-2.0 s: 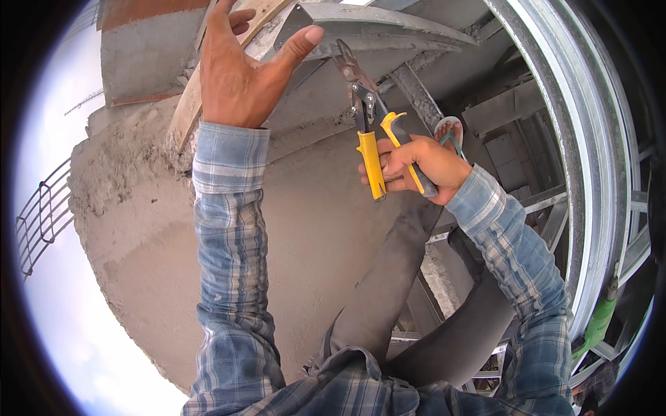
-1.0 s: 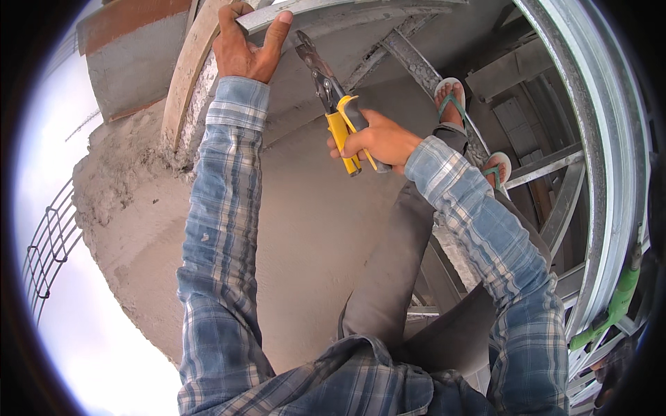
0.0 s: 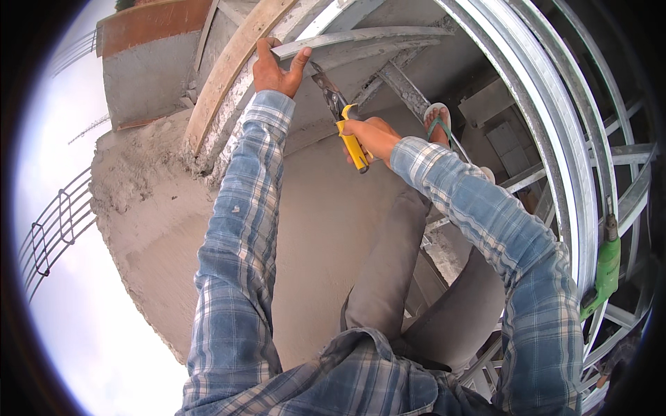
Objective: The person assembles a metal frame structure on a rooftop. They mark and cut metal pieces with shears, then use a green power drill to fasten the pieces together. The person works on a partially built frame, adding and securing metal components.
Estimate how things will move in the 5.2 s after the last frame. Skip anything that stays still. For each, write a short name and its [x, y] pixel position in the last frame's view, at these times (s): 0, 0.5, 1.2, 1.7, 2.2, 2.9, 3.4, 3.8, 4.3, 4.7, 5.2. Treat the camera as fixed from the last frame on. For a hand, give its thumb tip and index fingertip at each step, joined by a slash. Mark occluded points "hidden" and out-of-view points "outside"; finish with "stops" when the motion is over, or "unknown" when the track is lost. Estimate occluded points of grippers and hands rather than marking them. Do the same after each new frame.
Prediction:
yellow-handled tin snips: [341, 112] [338, 116] [328, 118] [365, 149] [335, 180] [295, 161] [364, 122] [354, 96] [340, 105] [341, 97] [348, 86]
galvanized metal channel: [354, 42] [345, 43] [343, 44] [364, 31] [366, 29] [366, 27] [360, 22] [363, 25] [349, 27] stops
left hand: [315, 52]/[278, 46] [313, 51]/[277, 44] [313, 56]/[276, 45] [319, 35]/[281, 22] [317, 17]/[280, 10] [312, 12]/[283, 5] [320, 18]/[286, 11] [318, 13]/[279, 1] [302, 9]/[268, 2] [296, 7]/[267, 2] [291, 9]/[263, 3]
right hand: [341, 132]/[345, 141] [329, 146]/[341, 149] [334, 155]/[332, 142] [388, 207]/[366, 183] [388, 226]/[355, 215] [332, 232]/[307, 172] [372, 176]/[358, 136] [352, 140]/[343, 106] [351, 151]/[330, 114] [348, 137]/[327, 96] [353, 129]/[332, 98]

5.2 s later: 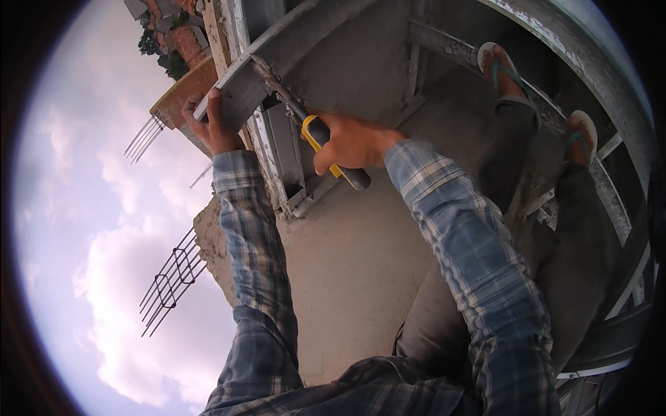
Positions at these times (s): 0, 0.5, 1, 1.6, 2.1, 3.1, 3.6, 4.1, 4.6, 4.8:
yellow-handled tin snips: [305, 120] [297, 116] [305, 115] [303, 114] [299, 111] [301, 112] [292, 110] [326, 105] [329, 97] [320, 102]
left hand: [213, 91]/[201, 94] [216, 90]/[203, 93] [219, 91]/[205, 95] [213, 93]/[205, 94] [214, 92]/[205, 94] [213, 95]/[203, 96] [213, 92]/[203, 93] [232, 92]/[219, 96] stops
right hand: [320, 171]/[307, 134] [309, 166]/[299, 139] [320, 169]/[310, 142] [312, 166]/[304, 142] [310, 163]/[305, 142] [307, 166]/[300, 143] [301, 163]/[294, 142] [343, 155]/[324, 123] [356, 148]/[338, 122] [339, 154]/[320, 122]

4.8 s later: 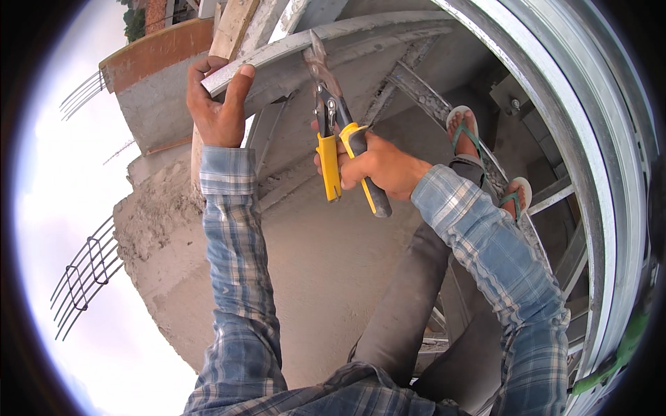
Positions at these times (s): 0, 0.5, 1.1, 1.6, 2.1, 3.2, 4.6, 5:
yellow-handled tin snips: [335, 121] [354, 139] [351, 110] [354, 118] [371, 144] [367, 132] [391, 128] [393, 137]
galvanized metal channel: [304, 52] [314, 62] [307, 64] [307, 64] [319, 67] [308, 73] [307, 80] [317, 80]
left hand: [249, 64]/[229, 64] [261, 90]/[223, 80] [373, 109]/[359, 112] [382, 114]/[368, 115] [267, 89]/[254, 104] [268, 89]/[243, 94] [330, 144]/[266, 144] [280, 92]/[261, 107]
right hand: [348, 180]/[320, 139] [366, 197]/[341, 155] [370, 190]/[366, 171] [368, 198]/[370, 187] [393, 215]/[379, 187] [410, 202]/[370, 161] [389, 185]/[397, 175] [411, 198]/[400, 169]

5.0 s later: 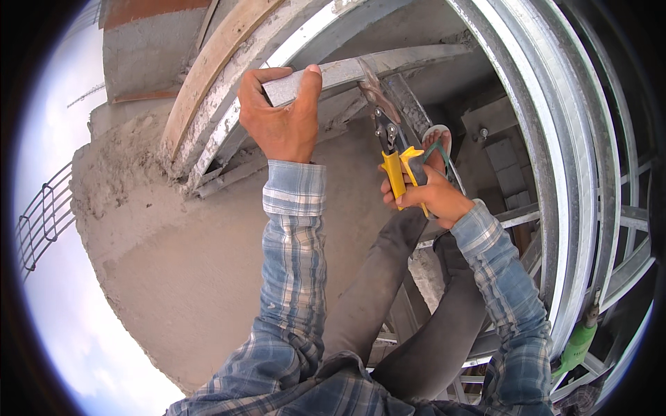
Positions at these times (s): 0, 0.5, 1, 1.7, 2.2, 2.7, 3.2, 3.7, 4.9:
yellow-handled tin snips: [391, 140] [382, 136] [392, 149] [399, 149] [387, 166] [426, 177] [447, 168] outside outside
galvanized metal channel: [356, 71] [350, 74] [350, 79] [367, 80] [359, 65] [355, 61] [384, 95] [349, 63] [303, 71]
left hand: [315, 69]/[287, 77] [314, 80]/[287, 89] [312, 88]/[290, 95] [325, 83]/[302, 87] [307, 97]/[281, 69] [304, 88]/[301, 61] [319, 104]/[353, 93] [306, 73]/[308, 55] [250, 85]/[284, 65]
right hand: [398, 198]/[388, 170] [403, 199]/[391, 164] [394, 170]/[400, 178] [378, 176]/[392, 172] [398, 222]/[381, 181] [427, 231]/[428, 199] [442, 231]/[447, 185] [399, 40]/[404, 13] [290, 36]/outside

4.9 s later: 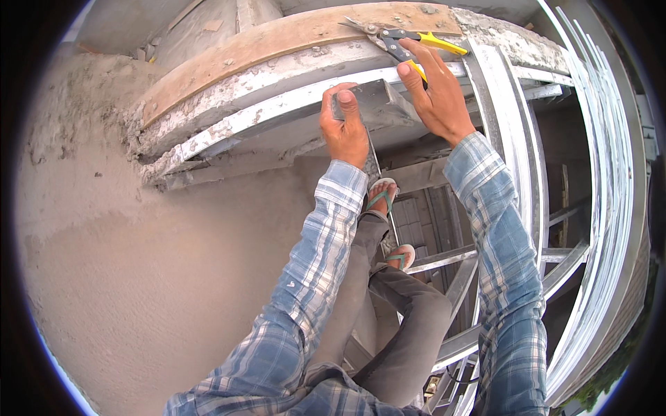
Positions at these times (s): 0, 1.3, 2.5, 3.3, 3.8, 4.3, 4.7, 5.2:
yellow-handled tin snips: [401, 44] [429, 72] stops
galvanized metal channel: [377, 104] [391, 120] [415, 117] [402, 136] [376, 114] [410, 121] [409, 117] [415, 118]
left hand: [348, 92]/[355, 88] [370, 83]/[359, 101] [391, 95]/[397, 96] [380, 98]/[367, 111] [346, 83]/[359, 88] [340, 108]/[391, 100] [407, 113]/[404, 106] [398, 87]/[383, 100]
right hand: [394, 75]/[402, 51] [376, 85]/[403, 95] [432, 104]/[419, 97] [389, 97]/[400, 104] [365, 99]/[382, 114] [420, 130]/[423, 99] [414, 102]/[421, 104] [405, 75]/[419, 89]

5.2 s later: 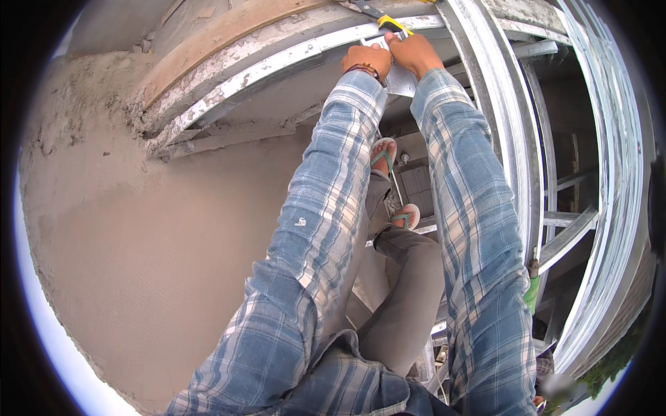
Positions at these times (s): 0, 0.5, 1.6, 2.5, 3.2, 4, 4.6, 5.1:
yellow-handled tin snips: [381, 17] [381, 17] hidden hidden [338, 155] [325, 83] [331, 78] hidden
galvanized metal channel: [398, 73] [381, 55] [399, 73] [386, 61] [384, 55] [375, 53] [373, 52] [382, 62]
left hand: [376, 45]/[365, 59] [345, 21]/[363, 25] [362, 43]/[356, 46] [353, 33]/[352, 32] [363, 48]/[351, 62] [346, 44]/[339, 57] [347, 47]/[335, 57] [366, 97]/[340, 88]
right hand: [382, 33]/[401, 47] [371, 25]/[386, 50] [375, 41]/[382, 38] [391, 18]/outside [309, 176]/[323, 145] [296, 80]/[299, 76] [295, 84]/[282, 76] [294, 112]/[284, 102]

